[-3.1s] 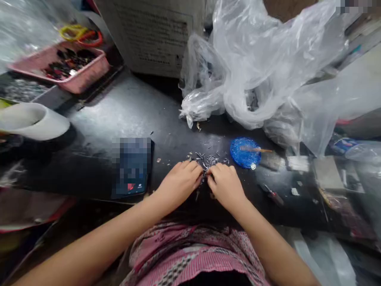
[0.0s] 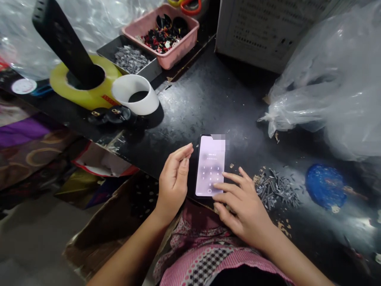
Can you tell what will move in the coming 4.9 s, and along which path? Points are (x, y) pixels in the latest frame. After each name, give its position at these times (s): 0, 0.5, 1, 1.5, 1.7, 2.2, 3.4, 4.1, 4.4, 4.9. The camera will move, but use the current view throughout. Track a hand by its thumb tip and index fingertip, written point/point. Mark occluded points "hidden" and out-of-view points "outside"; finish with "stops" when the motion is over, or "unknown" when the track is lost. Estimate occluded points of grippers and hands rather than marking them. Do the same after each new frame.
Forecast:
left hand: (187, 159)/(192, 148) (187, 161)/(194, 149) (193, 175)/(201, 173) (192, 170)/(196, 166) (191, 170)/(195, 165) (188, 169)/(194, 164) (191, 170)/(190, 170) (193, 170)/(192, 171) (187, 172)/(188, 176) (184, 169)/(185, 168)
right hand: (218, 201)/(214, 201) (212, 198)/(209, 194) (222, 186)/(217, 182) (215, 189)/(212, 179) (212, 191)/(207, 183) (209, 189)/(205, 177) (233, 183)/(224, 165) (230, 184)/(233, 190) (229, 184)/(237, 196) (223, 186)/(230, 198)

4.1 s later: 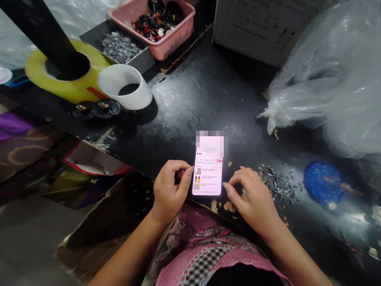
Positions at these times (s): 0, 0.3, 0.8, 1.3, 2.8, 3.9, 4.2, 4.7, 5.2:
left hand: (189, 169)/(188, 169) (183, 171)/(184, 175) (180, 167)/(181, 166) (181, 167)/(181, 165) (189, 166)/(192, 164) (186, 156)/(189, 153) (184, 156)/(186, 153) stops
right hand: (229, 183)/(231, 189) (228, 183)/(236, 196) (221, 185)/(228, 197) (218, 185)/(225, 197) (230, 205)/(234, 217) (222, 172)/(227, 181) (225, 173)/(230, 182) (224, 184)/(230, 194) (221, 187)/(226, 196)

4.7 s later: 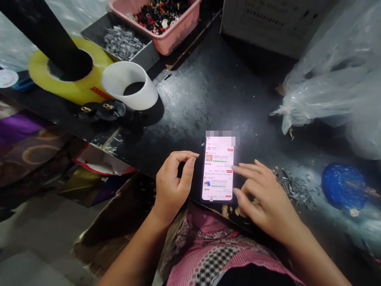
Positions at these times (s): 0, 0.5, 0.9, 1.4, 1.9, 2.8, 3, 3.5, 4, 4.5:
right hand: (238, 190)/(244, 200) (234, 192)/(239, 202) (230, 197)/(235, 207) (226, 208)/(232, 217) (227, 198)/(230, 207) (233, 217)/(239, 232) (240, 197)/(244, 211) (243, 187)/(245, 198) (241, 187)/(243, 200) (229, 190)/(230, 202)

